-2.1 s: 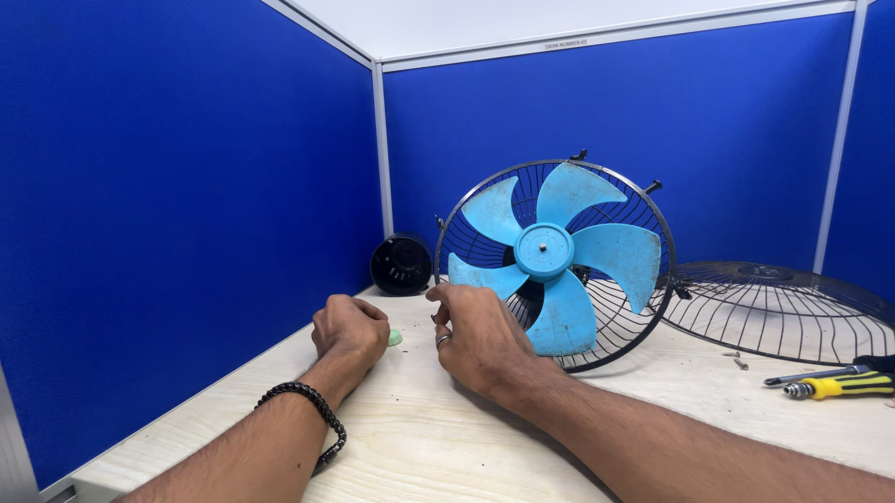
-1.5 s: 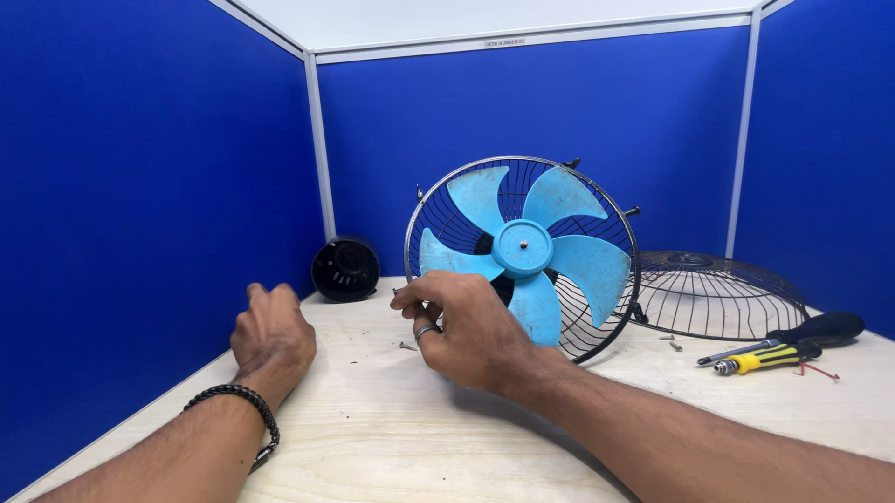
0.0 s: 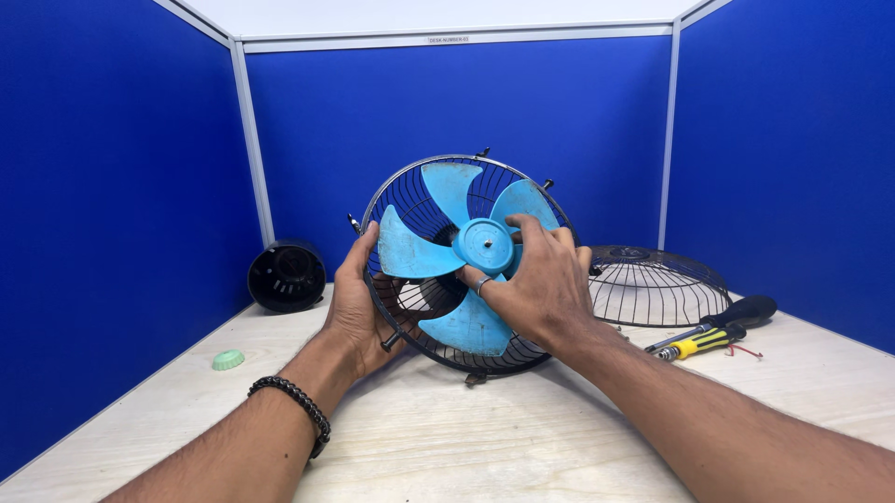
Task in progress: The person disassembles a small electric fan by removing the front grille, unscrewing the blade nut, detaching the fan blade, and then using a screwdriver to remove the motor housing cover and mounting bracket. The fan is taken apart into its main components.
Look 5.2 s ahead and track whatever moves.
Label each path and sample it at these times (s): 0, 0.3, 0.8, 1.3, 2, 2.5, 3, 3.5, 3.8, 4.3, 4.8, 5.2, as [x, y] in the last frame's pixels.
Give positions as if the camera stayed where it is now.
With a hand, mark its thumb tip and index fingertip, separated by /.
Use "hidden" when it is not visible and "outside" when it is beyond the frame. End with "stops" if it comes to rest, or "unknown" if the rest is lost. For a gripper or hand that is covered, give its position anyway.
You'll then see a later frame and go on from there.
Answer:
black fan with blue blades: [471, 263] [471, 263] [466, 261] [451, 256] [454, 242] [437, 240] [447, 238] [413, 242] [409, 237] [411, 238] [419, 241] [423, 240]
black-handled screwdriver: [723, 319] [723, 319] [723, 319] [723, 319] [723, 319] [723, 319] [723, 319] [723, 319] [723, 319] [747, 319] [759, 319] [691, 323]
left hand: [370, 228]/[427, 250] [368, 229]/[431, 252] [357, 232]/[429, 258] [335, 230]/[415, 244] [317, 261]/[403, 245] [311, 287]/[412, 260] [448, 251]/[458, 285] [438, 248]/[447, 285] [432, 243]/[449, 282] [432, 244]/[440, 272] [453, 252]/[438, 286] [456, 251]/[431, 288]
right hand: [464, 282]/[508, 227] [465, 287]/[508, 240] [491, 250]/[510, 248] [539, 226]/[535, 217] [474, 322]/[513, 258] [460, 295]/[507, 264] [453, 275]/[503, 294] [501, 280]/[478, 273] [582, 329]/[568, 335] [629, 323]/[609, 330] [634, 345]/[628, 348] [577, 340]/[558, 333]

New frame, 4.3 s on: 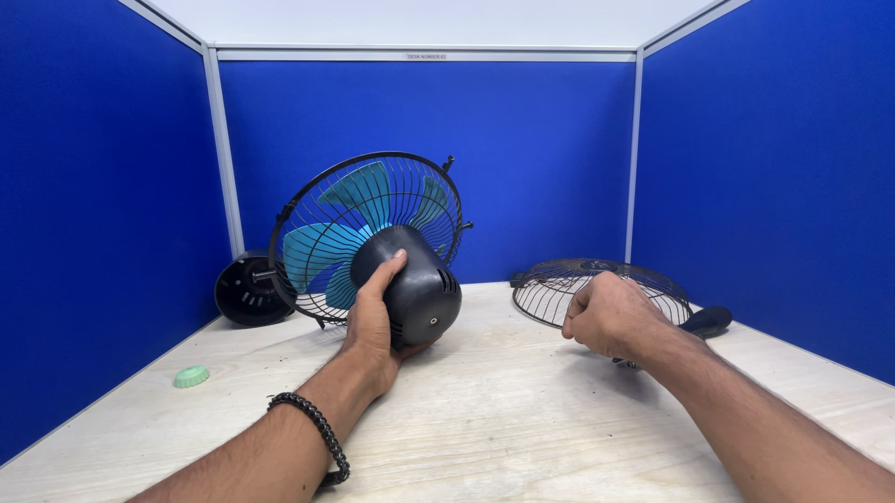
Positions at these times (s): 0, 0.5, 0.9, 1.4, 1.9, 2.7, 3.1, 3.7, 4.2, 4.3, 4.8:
black fan with blue blades: [378, 249] [385, 251] [389, 250] [386, 247] [379, 246] [357, 241] [351, 240] [348, 236] [346, 238] [345, 238] [337, 238]
black-handled screwdriver: [694, 327] [704, 327] [644, 331] [611, 339] [553, 358] [509, 349] [495, 345] [510, 366] [506, 375] [501, 375] [497, 370]
left hand: [399, 254]/[407, 282] [420, 263]/[405, 297] [423, 262]/[397, 299] [420, 261]/[393, 299] [412, 256]/[404, 291] [371, 247]/[388, 282] [360, 240]/[378, 273] [349, 231]/[389, 253] [359, 236]/[378, 267] [359, 237]/[381, 267] [350, 237]/[372, 269]
right hand: [589, 331]/[571, 338] [593, 353]/[589, 356] [541, 349]/[523, 342] [572, 356]/[539, 351] [478, 371]/[469, 367] [482, 343]/[486, 358] [475, 335]/[470, 352] [469, 318]/[457, 338] [464, 331]/[448, 355] [467, 328]/[440, 350] [472, 321]/[445, 353]

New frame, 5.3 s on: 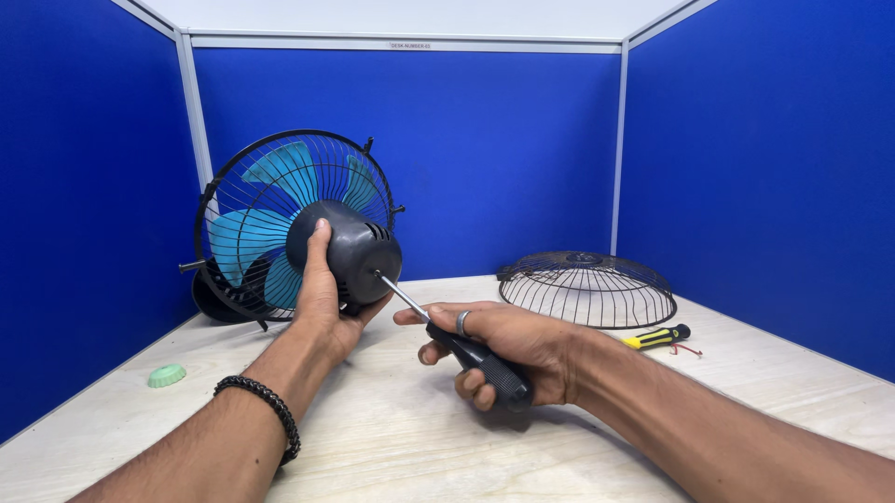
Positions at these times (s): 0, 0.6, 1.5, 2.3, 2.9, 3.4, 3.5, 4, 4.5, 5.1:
black fan with blue blades: [308, 231] [303, 232] [292, 232] [279, 233] [275, 232] [276, 234] [275, 234] [277, 234] [272, 231] [269, 234]
black-handled screwdriver: [463, 348] [459, 342] [450, 332] [443, 330] [437, 326] [434, 324] [430, 322] [444, 320] [426, 323] [445, 311]
small metal screw: [376, 272] [376, 272] [364, 275] [351, 272] stops
left hand: [320, 225]/[347, 261] [324, 228]/[345, 264] [309, 225]/[333, 263] [292, 224]/[319, 262] [291, 224]/[318, 260] [292, 226]/[317, 264] [292, 225]/[319, 260] stops
right hand: [431, 306]/[395, 321] [451, 318]/[419, 341] [455, 318]/[435, 345] [451, 322]/[439, 349] [443, 312]/[418, 336] [437, 340]/[436, 336] [429, 339]/[434, 352] [456, 302]/[443, 328] [432, 332]/[429, 358] [471, 302]/[437, 329]

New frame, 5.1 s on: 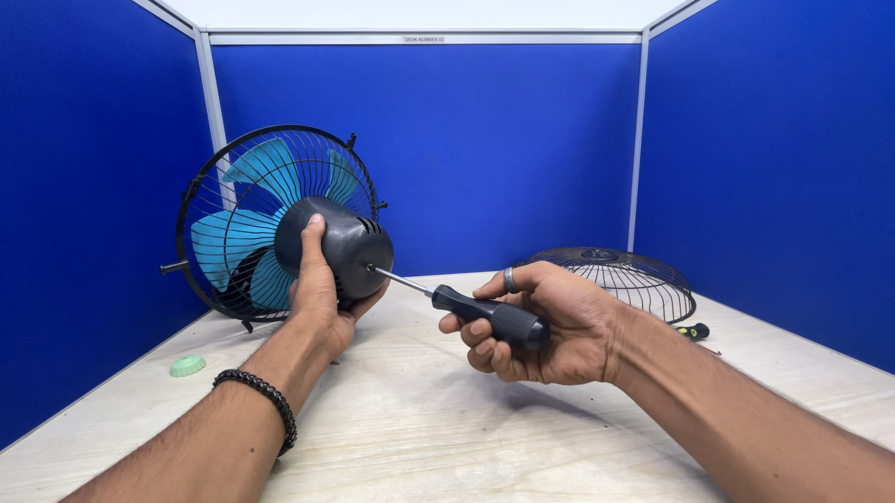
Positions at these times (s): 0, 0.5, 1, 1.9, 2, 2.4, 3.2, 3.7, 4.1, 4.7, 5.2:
black-handled screwdriver: [466, 306] [468, 310] [462, 316] [471, 322] [473, 328] [476, 331] [464, 319] [468, 320] [469, 327] [471, 328] [483, 338]
small metal screw: [371, 267] [375, 270] [367, 264] [377, 270] [379, 272] [382, 278] [373, 274] [374, 274] [376, 276] [375, 280] [420, 295]
left hand: [315, 218]/[343, 251] [321, 219]/[348, 255] [308, 215]/[337, 253] [323, 220]/[350, 258] [328, 220]/[353, 261] [330, 223]/[352, 263] [316, 222]/[343, 259] [320, 225]/[345, 262] [321, 225]/[343, 264] stops
right hand: [492, 298]/[458, 324] [476, 339]/[478, 342] [459, 329]/[457, 339] [472, 341]/[472, 337] [475, 352]/[473, 341] [487, 340]/[481, 345] [460, 333]/[463, 326] [475, 339]/[471, 320] [477, 325]/[467, 332] [466, 326]/[467, 332] [490, 362]/[481, 338]

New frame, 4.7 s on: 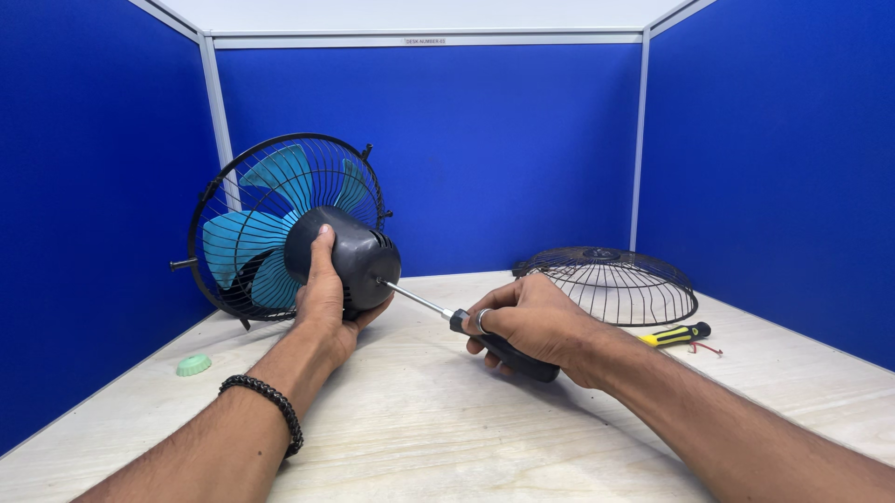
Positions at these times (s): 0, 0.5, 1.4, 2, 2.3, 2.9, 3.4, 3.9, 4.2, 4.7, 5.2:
black fan with blue blades: [301, 233] [304, 234] [345, 240] [355, 235] [356, 237] [358, 233] [357, 238] [343, 236] stops
black-handled screwdriver: [474, 328] [487, 338] [491, 332] [562, 332] [562, 332] [562, 332] [497, 333] [514, 327] [517, 352] [512, 357] [543, 338]
small metal screw: [379, 281] [423, 295] [423, 295] [423, 295] [423, 295] [423, 295] [423, 295] [423, 295] [430, 314] [423, 315] [484, 316]
left hand: [326, 229]/[348, 267] [332, 230]/[343, 270] [378, 241]/[384, 267] [389, 232]/[413, 261] [385, 229]/[421, 257] [390, 228]/[416, 260] [400, 240]/[401, 265] [380, 239]/[384, 263] [370, 238]/[383, 259] [370, 240]/[379, 261] [376, 242]/[377, 269]
right hand: [470, 326]/[471, 332] [493, 362]/[484, 338] [496, 347]/[482, 330] [447, 289]/[445, 302] [451, 296]/[446, 306] [453, 290]/[446, 304] [495, 352]/[495, 324] [522, 322]/[520, 343] [509, 335]/[496, 365] [505, 341]/[494, 369] [552, 360]/[547, 345]

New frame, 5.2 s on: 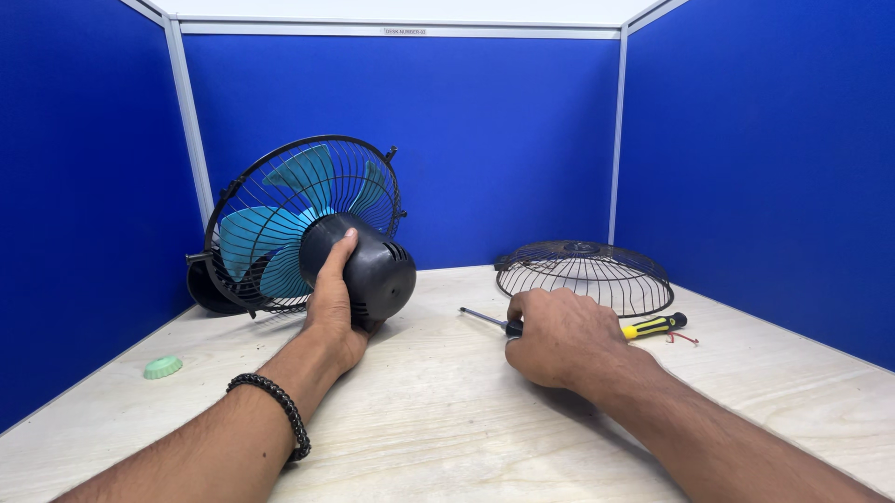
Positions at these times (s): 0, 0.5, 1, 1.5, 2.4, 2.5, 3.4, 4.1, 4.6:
black fan with blue blades: [315, 233] [318, 234] [329, 234] [345, 235] [350, 239] [349, 239] [319, 238] [337, 235] [341, 232]
black-handled screwdriver: [519, 330] [538, 339] [536, 340] [573, 338] [550, 336] [556, 337] [557, 341] [544, 350] [544, 350]
small metal screw: [461, 309] [465, 322] [446, 336] [444, 341] [437, 338] [434, 332] hidden hidden hidden
left hand: [351, 236]/[354, 264] [355, 236]/[357, 261] [367, 240]/[361, 270] [393, 245]/[367, 283] [408, 254]/[351, 289] [405, 254]/[359, 288] [348, 240]/[341, 271] [326, 229]/[360, 245] [311, 225]/[364, 239]
right hand: [528, 351]/[523, 336] [538, 357]/[543, 354] [525, 346]/[511, 345] [465, 343]/[457, 343] [452, 356]/[448, 344] [453, 344]/[438, 334] [437, 351]/[435, 346] [381, 333]/[450, 281] [387, 340]/[437, 272]

